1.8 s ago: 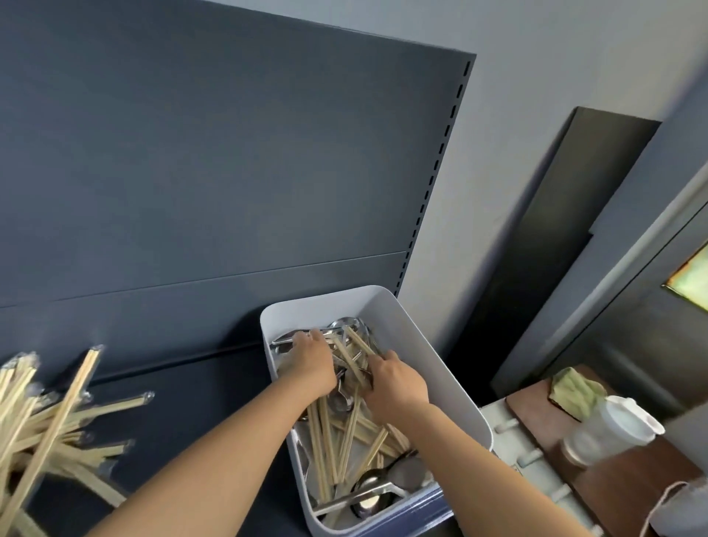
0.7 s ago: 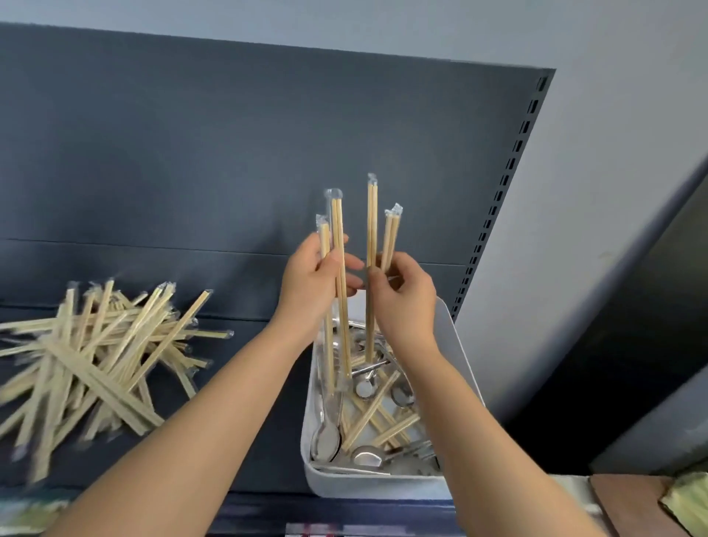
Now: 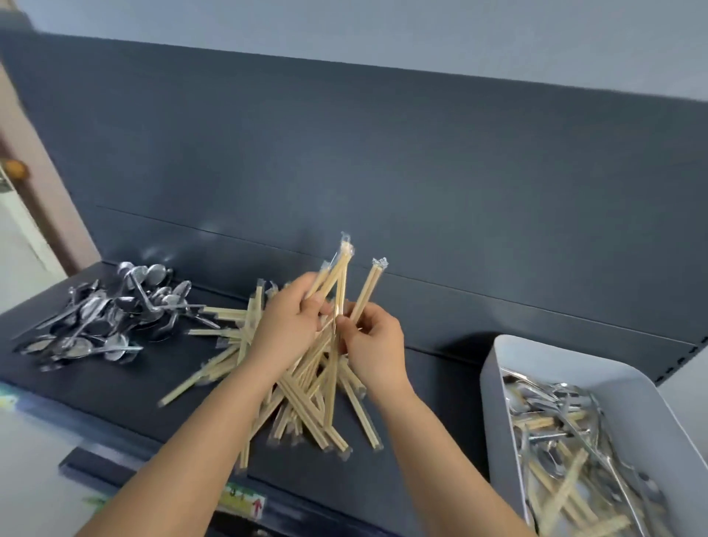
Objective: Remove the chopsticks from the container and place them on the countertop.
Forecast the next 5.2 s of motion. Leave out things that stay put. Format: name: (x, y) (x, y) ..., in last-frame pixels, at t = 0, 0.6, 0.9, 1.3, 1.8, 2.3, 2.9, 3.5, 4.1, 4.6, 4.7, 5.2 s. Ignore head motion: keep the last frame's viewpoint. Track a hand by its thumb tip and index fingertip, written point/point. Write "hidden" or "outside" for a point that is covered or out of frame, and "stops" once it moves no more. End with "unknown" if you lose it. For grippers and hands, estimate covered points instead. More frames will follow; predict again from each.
bunch of wrapped wooden chopsticks: (315, 304) (263, 336) hidden hidden hidden hidden hidden hidden hidden hidden hidden hidden
bunch of wrapped wooden chopsticks: (348, 316) (300, 335) hidden hidden hidden hidden hidden hidden hidden hidden hidden hidden
bunch of metal spoons: hidden hidden hidden hidden hidden (603, 534) (566, 454) (601, 416) (577, 372) (379, 315) (324, 309) (98, 306)
left hand: (316, 291)/(335, 285) (274, 350)/(271, 309) (289, 357)/(291, 314) (416, 399)/(423, 362) (590, 528)/(592, 529) (566, 511)/(565, 513) (512, 430)/(516, 413) (582, 404)/(572, 409) (566, 365)/(563, 391) (380, 319)/(364, 341) (322, 312)/(309, 332) (89, 311)/(82, 330)
right hand: (339, 319)/(332, 320) (283, 359)/(289, 335) (312, 371)/(311, 347) (435, 425)/(439, 399) outside/(638, 532) outside (613, 491)/(627, 496) (632, 415)/(631, 424) (589, 406)/(590, 424) (401, 369)/(398, 371) (348, 360)/(353, 367) (142, 307)/(154, 318)

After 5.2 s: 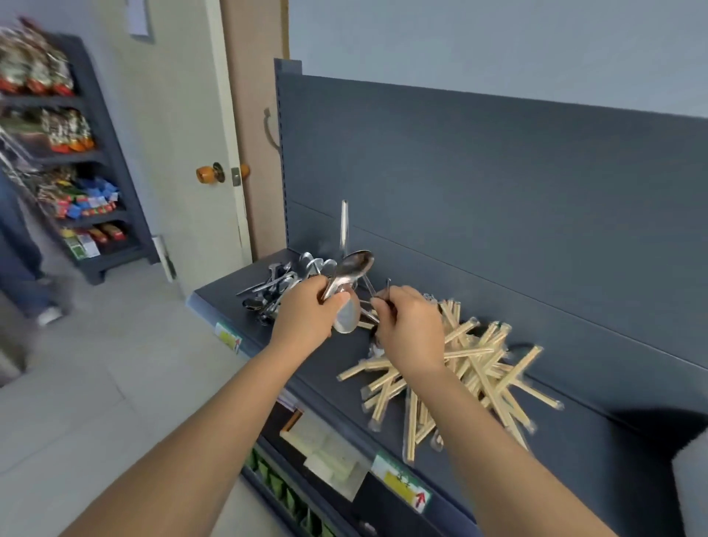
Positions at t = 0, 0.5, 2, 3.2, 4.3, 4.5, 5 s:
bunch of metal spoons: (347, 288) (302, 280) hidden hidden hidden hidden hidden
left hand: (343, 290)/(333, 303) (283, 285)/(287, 283) (318, 306)/(330, 296) outside outside outside outside
right hand: (378, 296)/(381, 307) (326, 264)/(325, 273) (354, 333)/(371, 313) outside outside outside outside

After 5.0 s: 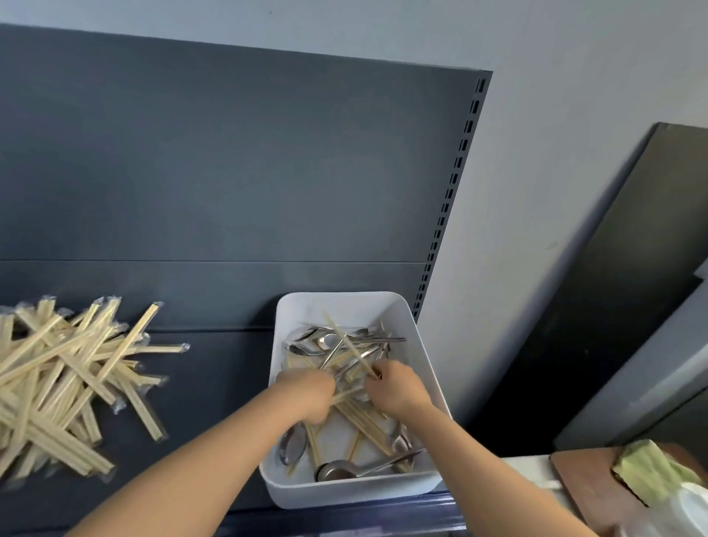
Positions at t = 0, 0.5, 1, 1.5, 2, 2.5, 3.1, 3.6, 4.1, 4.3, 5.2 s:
bunch of wrapped wooden chopsticks: (337, 397) (332, 410) (336, 395) (333, 385) (334, 375) (339, 373) (341, 355) (234, 322) (35, 335) (20, 344) hidden
bunch of wrapped wooden chopsticks: (360, 358) (348, 387) (364, 381) (360, 380) (359, 381) (365, 373) (379, 341) (251, 318) (60, 350) (43, 369) hidden
left hand: (309, 402)/(315, 403) (305, 422)/(313, 416) (308, 405)/(314, 406) (310, 402)/(310, 404) (321, 407)/(324, 412) (330, 399)/(334, 403) (346, 383)/(347, 385) (220, 355)/(233, 358) outside/(0, 333) (6, 397)/outside (77, 379)/(67, 344)
right hand: (370, 378)/(372, 389) (377, 409)/(372, 404) (370, 406)/(363, 407) (377, 405)/(364, 410) (376, 404)/(364, 404) (387, 399)/(379, 403) (412, 364)/(403, 372) (273, 347)/(267, 360) (85, 360)/(80, 343) (69, 389)/(62, 356) (143, 410)/(147, 370)

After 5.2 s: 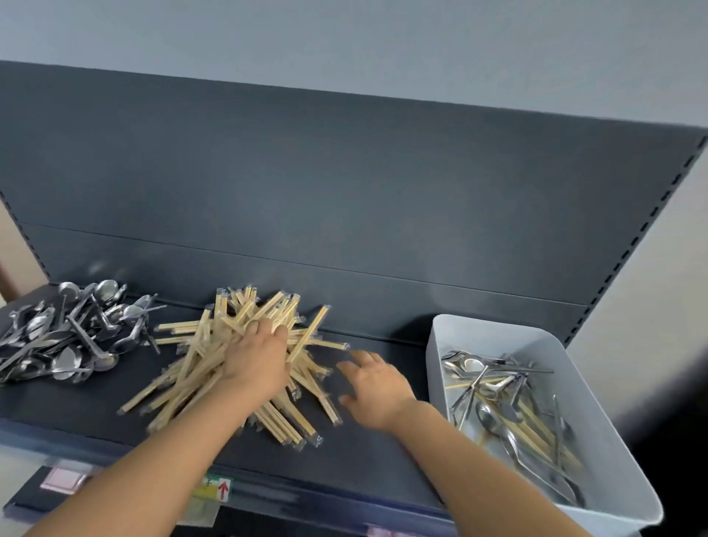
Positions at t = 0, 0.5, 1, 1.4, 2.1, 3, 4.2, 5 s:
bunch of metal spoons: (498, 421) (498, 421) (501, 434) (491, 418) (487, 352) (163, 350) (91, 325) hidden
left hand: (294, 356)/(286, 327) (471, 394)/(471, 373) (459, 413)/(460, 401) (462, 406)/(463, 408) (486, 349)/(475, 359) (158, 361)/(159, 370) (57, 328)/(71, 294) (167, 310)/(186, 303)
right hand: (341, 393)/(339, 360) (529, 427)/(521, 405) (530, 466)/(537, 449) (534, 445)/(529, 437) (518, 360)/(532, 379) (177, 346)/(189, 375) (104, 330)/(109, 314) (200, 338)/(214, 318)

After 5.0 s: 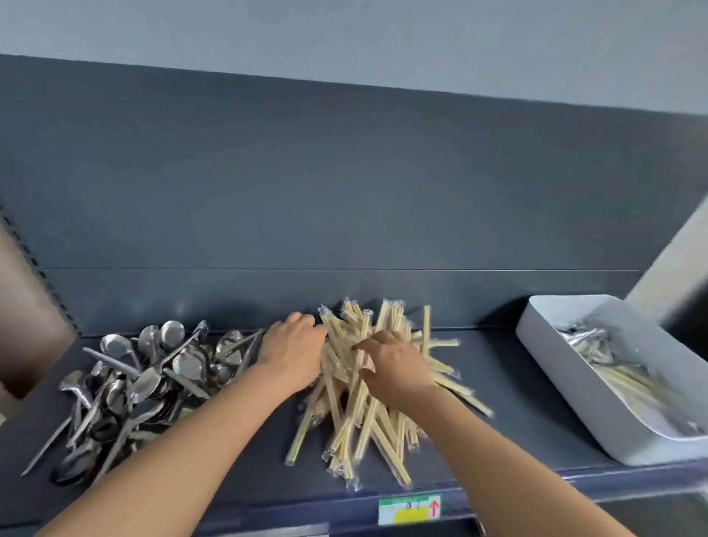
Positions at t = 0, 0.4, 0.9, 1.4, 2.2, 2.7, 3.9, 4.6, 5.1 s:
bunch of metal spoons: hidden (599, 345) (599, 345) (608, 346) (590, 345) (617, 338) (504, 401) (257, 416) (195, 359)
left hand: (313, 342)/(321, 331) (490, 361)/(492, 348) (609, 354)/(605, 350) (577, 341)/(576, 329) (561, 322)/(560, 323) (583, 310)/(582, 319) (487, 363)/(487, 387) (233, 391)/(225, 426) (158, 342)/(149, 363)
right hand: (361, 365)/(358, 340) (560, 387)/(554, 358) (665, 389)/(658, 374) (656, 384)/(646, 380) (603, 347)/(604, 354) (635, 326)/(635, 327) (527, 351)/(515, 358) (271, 366)/(282, 376) (204, 333)/(209, 342)

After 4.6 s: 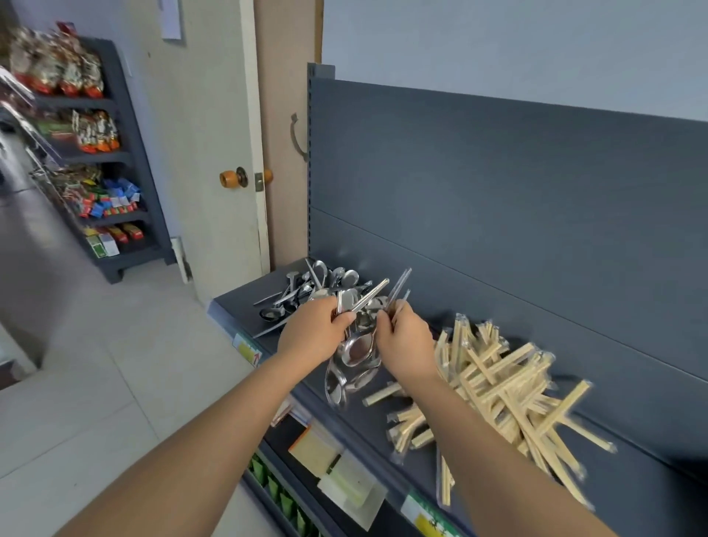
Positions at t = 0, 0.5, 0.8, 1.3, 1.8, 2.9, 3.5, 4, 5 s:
bunch of metal spoons: (357, 338) (349, 289) (342, 295) (339, 302) hidden hidden hidden hidden hidden
left hand: (351, 309)/(336, 327) (336, 268)/(325, 278) (338, 307)/(332, 267) (325, 323)/(333, 288) (389, 322)/(396, 311) outside outside outside outside
right hand: (383, 310)/(387, 323) (363, 280)/(362, 285) (353, 290)/(369, 289) (349, 310)/(358, 305) (416, 344)/(432, 327) outside outside outside outside

